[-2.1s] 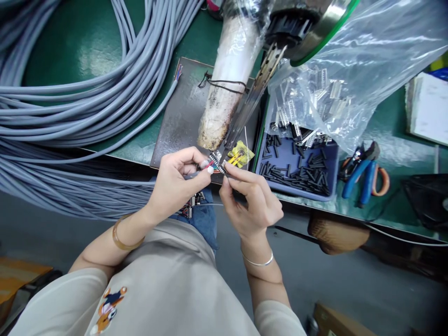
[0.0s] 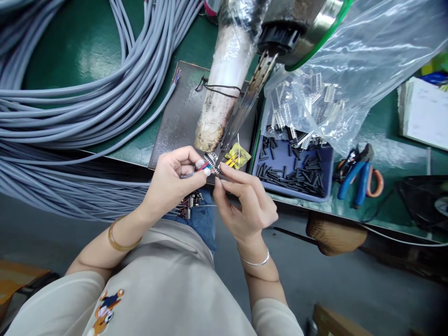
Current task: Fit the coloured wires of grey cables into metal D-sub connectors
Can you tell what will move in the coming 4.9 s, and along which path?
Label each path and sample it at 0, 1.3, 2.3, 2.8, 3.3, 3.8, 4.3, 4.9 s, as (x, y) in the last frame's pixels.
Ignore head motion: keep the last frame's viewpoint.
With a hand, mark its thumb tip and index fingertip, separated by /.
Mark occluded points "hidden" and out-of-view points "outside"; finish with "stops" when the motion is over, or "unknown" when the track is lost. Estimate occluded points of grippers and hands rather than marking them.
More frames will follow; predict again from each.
grey cable with coloured wires: (192, 172) (192, 171) (183, 189) (182, 195) (184, 183) (186, 179) stops
metal D-sub connector: (213, 164) (213, 162) (200, 198) (210, 191) (208, 179) (212, 167) (214, 163) (214, 164)
strand of solder wire: (239, 149) (235, 151) (237, 170) (256, 171) (252, 160) (248, 150) (245, 141) (240, 143)
left hand: (219, 176)/(201, 173) (216, 172)/(202, 170) (198, 187)/(192, 184) (205, 196)/(197, 195) (204, 189)/(194, 186) (203, 178)/(199, 180) (206, 172)/(202, 175) (207, 174)/(202, 177)
right hand: (216, 179)/(217, 187) (217, 174)/(219, 178) (206, 205)/(203, 214) (247, 206)/(240, 196) (220, 195)/(214, 197) (218, 184)/(218, 191) (218, 176)/(219, 183) (215, 176)/(218, 186)

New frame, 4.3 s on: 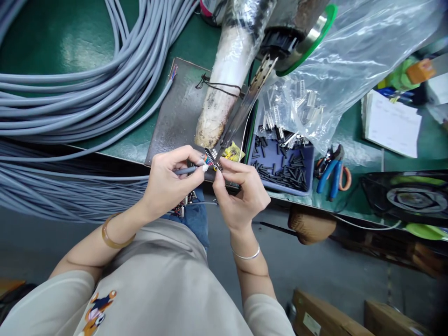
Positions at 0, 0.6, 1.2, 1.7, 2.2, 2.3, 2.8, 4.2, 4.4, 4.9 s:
grey cable with coloured wires: (186, 171) (187, 172) (186, 171) (185, 171) (182, 189) (180, 194) (170, 212) (183, 194) (180, 194) (178, 193)
metal D-sub connector: (213, 160) (214, 161) (214, 162) (213, 161) (205, 181) (206, 191) (207, 214) (208, 184) (208, 182) (204, 180)
strand of solder wire: (244, 138) (238, 141) (244, 136) (239, 137) (277, 148) (284, 151) (292, 137) hidden hidden (256, 170)
small black sleeve: hidden hidden hidden hidden hidden hidden (255, 156) (212, 191) (202, 190) hidden
left hand: (205, 169)/(201, 172) (206, 171)/(202, 173) (205, 169)/(200, 172) (206, 169)/(200, 172) (196, 191)/(195, 192) (189, 200)/(197, 195) (191, 226)/(193, 218) (204, 196)/(200, 194) (199, 197)/(198, 191) (201, 199)/(196, 195)

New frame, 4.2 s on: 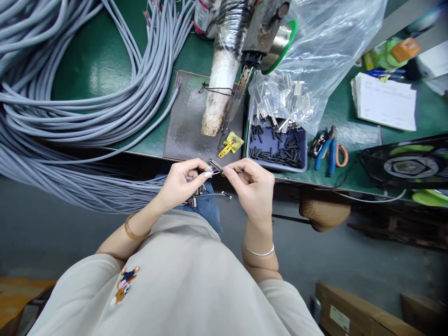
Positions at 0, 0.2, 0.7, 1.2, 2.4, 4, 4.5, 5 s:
grey cable with coloured wires: (197, 175) (195, 176) (193, 175) (196, 170) (201, 153) (206, 174) (178, 185) hidden
metal D-sub connector: (216, 166) (216, 164) (213, 163) (216, 160) (219, 145) (223, 168) (194, 188) hidden
strand of solder wire: hidden hidden (251, 146) hidden (244, 118) (252, 138) (265, 149) (284, 165)
left hand: (214, 175)/(210, 176) (210, 176)/(209, 173) (212, 177)/(207, 176) (212, 166)/(206, 168) (214, 151)/(205, 154) (215, 176)/(212, 177) (192, 180)/(194, 180) (183, 108)/(176, 109)
right hand: (223, 168)/(224, 176) (213, 170)/(220, 185) (246, 173)/(243, 170) (223, 169)/(224, 172) (225, 156)/(224, 162) (255, 160)/(256, 159) unknown

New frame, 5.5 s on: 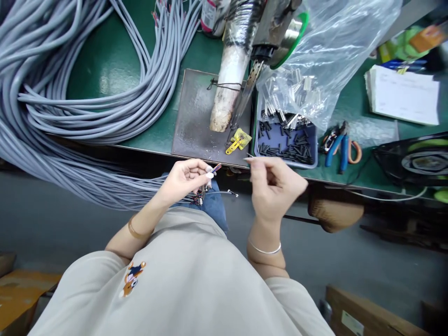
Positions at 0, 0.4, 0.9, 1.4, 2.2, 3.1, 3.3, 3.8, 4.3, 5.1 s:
grey cable with coloured wires: (206, 174) (214, 168) (214, 165) (214, 165) (215, 169) (209, 170) (215, 164) (215, 167) (214, 175) (215, 168)
strand of solder wire: (256, 135) (255, 128) (257, 125) (257, 125) (256, 125) (260, 134) (255, 126) (255, 123) (249, 120) (250, 123)
left hand: (221, 178)/(212, 175) (223, 175)/(214, 172) (217, 167)/(215, 167) (221, 168)/(217, 173) (223, 174)/(218, 171) (218, 168)/(208, 177) (224, 164)/(214, 169) (225, 167)/(216, 174) (224, 175)/(215, 182) (225, 168)/(215, 174)
right hand: (253, 160)/(243, 163) (227, 162)/(221, 158) (234, 159)/(227, 161) (222, 163)/(220, 167) (222, 167)/(220, 170) (265, 159)/(253, 162) (228, 166)/(223, 167) (225, 164)/(224, 170) (221, 170)/(224, 173) (227, 165)/(226, 169)

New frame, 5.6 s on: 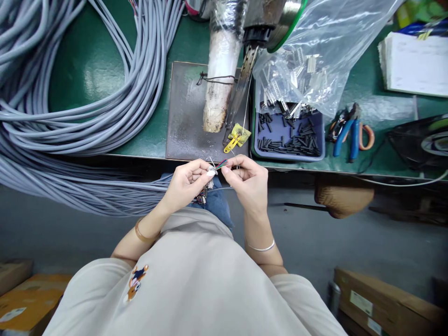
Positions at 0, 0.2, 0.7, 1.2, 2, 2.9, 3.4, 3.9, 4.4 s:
strand of solder wire: (246, 117) (246, 117) (244, 117) (244, 116) (243, 119) (243, 135) (244, 134) (246, 121) (243, 120)
left hand: (222, 172)/(212, 176) (222, 173)/(212, 176) (220, 172)/(211, 177) (219, 171)/(209, 176) (216, 173)/(212, 175) (213, 175)/(213, 175) (215, 176)/(212, 176) (215, 175)/(210, 175) (217, 179)/(215, 176)
right hand: (221, 168)/(222, 169) (220, 168)/(222, 170) (219, 168)/(220, 170) (216, 169)/(219, 171) (220, 168)/(220, 171) (217, 178)/(213, 178) (218, 177)/(216, 176) (221, 169)/(219, 170) (222, 172)/(219, 174)

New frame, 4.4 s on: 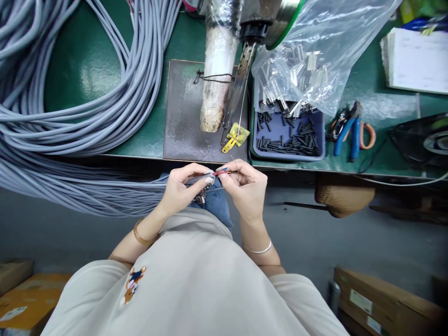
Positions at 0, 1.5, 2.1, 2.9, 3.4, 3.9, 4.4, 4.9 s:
strand of solder wire: (241, 119) (243, 120) (243, 121) (242, 122) (239, 133) (240, 133) (239, 133) (238, 136)
left hand: (214, 180)/(213, 177) (220, 181)/(219, 185) (214, 176)/(209, 184) (214, 174)/(209, 180) (210, 170)/(204, 175) (208, 171)/(203, 178) stops
right hand: (220, 173)/(217, 174) (219, 177)/(218, 180) (221, 175)/(223, 188) (219, 172)/(219, 180) (220, 176)/(216, 175) (217, 175)/(215, 177) (217, 177)/(213, 176) (216, 182)/(211, 181)

